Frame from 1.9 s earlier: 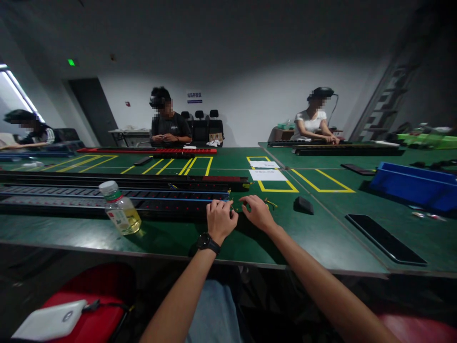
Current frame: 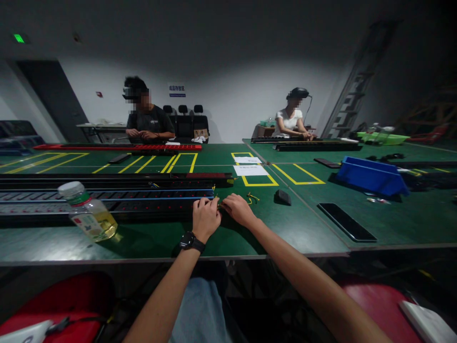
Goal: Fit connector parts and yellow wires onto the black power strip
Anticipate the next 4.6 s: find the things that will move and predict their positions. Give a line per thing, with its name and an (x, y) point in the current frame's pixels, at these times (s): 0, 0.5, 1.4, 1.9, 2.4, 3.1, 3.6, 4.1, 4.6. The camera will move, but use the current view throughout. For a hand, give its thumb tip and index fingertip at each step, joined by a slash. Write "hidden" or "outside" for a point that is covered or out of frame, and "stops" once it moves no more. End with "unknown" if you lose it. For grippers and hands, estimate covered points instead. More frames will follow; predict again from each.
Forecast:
right hand: (222, 205)/(222, 208) (222, 207)/(221, 208) (223, 206)/(222, 206) (222, 206)/(221, 208) (232, 195)/(232, 195) (239, 193)/(242, 200) (244, 189)/(245, 195) (249, 187)/(249, 185) (274, 198)/(274, 192)

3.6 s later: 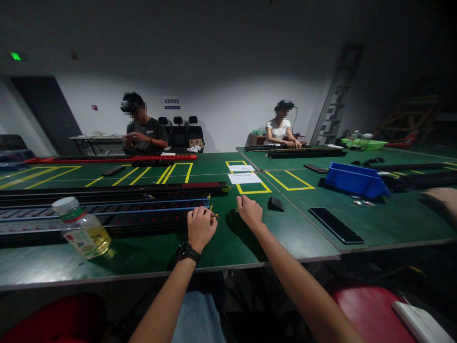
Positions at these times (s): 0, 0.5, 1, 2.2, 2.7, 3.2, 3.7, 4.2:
black plastic connector block: hidden hidden hidden hidden (265, 204) (255, 211) (255, 209) (270, 194)
right hand: (239, 198)/(240, 204) (244, 196)/(244, 194) (268, 205)/(268, 199) (271, 200)/(270, 199) (269, 195)/(268, 195) (257, 201)/(253, 200) (257, 204)/(255, 202) (268, 199)/(270, 190)

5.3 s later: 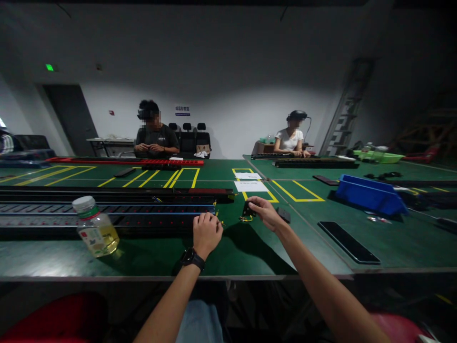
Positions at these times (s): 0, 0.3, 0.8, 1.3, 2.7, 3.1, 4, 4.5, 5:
black plastic connector block: (248, 209) (229, 215) (229, 221) (226, 223) (224, 223) stops
right hand: (248, 205)/(246, 203) (228, 211)/(225, 208) (227, 221)/(228, 220) (230, 225)/(228, 221) (229, 222)/(220, 217) (230, 224)/(220, 216) (233, 221)/(227, 213) (257, 218)/(250, 213) (244, 218)/(241, 217)

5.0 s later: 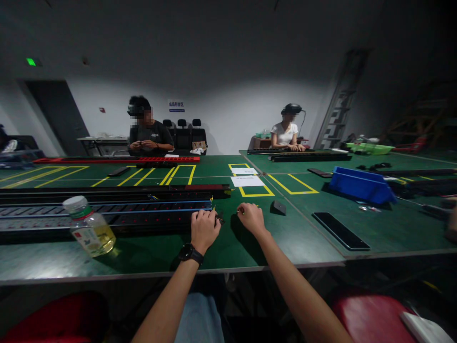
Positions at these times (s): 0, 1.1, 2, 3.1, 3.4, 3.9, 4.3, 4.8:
short yellow wire: (240, 211) (223, 215) (236, 188) (240, 198) (239, 198) (240, 199) (247, 195) (240, 210)
left hand: (217, 219)/(217, 218) (221, 218)/(221, 214) (215, 194)/(216, 198) (214, 205)/(214, 205) (214, 204)/(215, 205) (212, 203)/(215, 206) stops
right hand: (241, 212)/(238, 211) (224, 217)/(222, 217) (236, 186)/(237, 188) (236, 199)/(235, 201) (236, 199)/(235, 202) (236, 200)/(235, 202) (245, 196)/(245, 197) (258, 197)/(259, 199)

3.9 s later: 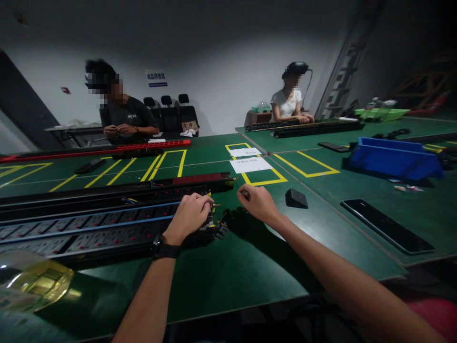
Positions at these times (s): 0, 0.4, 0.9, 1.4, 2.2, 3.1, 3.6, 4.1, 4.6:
black plastic connector block: hidden hidden hidden hidden (289, 189) (252, 192) (244, 196) (234, 202) (233, 198)
short yellow wire: (246, 193) (255, 187) (247, 209) stops
right hand: (240, 195)/(238, 197) (251, 188)/(250, 189) (268, 187)/(268, 188) (285, 200)/(280, 187) (287, 192)/(286, 187) (248, 179)/(247, 183) (238, 201)/(232, 193) (238, 202)/(227, 195) (235, 198)/(230, 197)

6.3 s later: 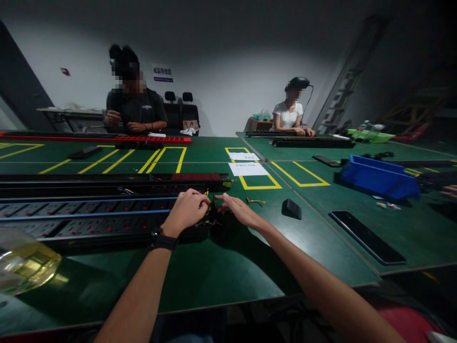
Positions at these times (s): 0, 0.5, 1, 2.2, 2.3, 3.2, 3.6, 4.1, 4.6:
short yellow wire: (242, 210) (242, 210) (242, 210) (242, 210) (242, 210) (222, 202) (236, 198) hidden hidden
left hand: (204, 203)/(210, 206) (204, 202)/(210, 205) (204, 202)/(208, 205) (204, 202)/(208, 206) (203, 202)/(208, 206) (218, 202)/(219, 203) (205, 189)/(206, 190) (201, 187)/(202, 188) (202, 189)/(202, 189)
right hand: (222, 194)/(212, 199) (222, 194)/(210, 198) (227, 190)/(220, 201) (255, 171)/(251, 186) (250, 180)/(254, 193) (224, 203)/(220, 207) (228, 195)/(225, 198) (227, 194)/(224, 201) (226, 194)/(226, 203)

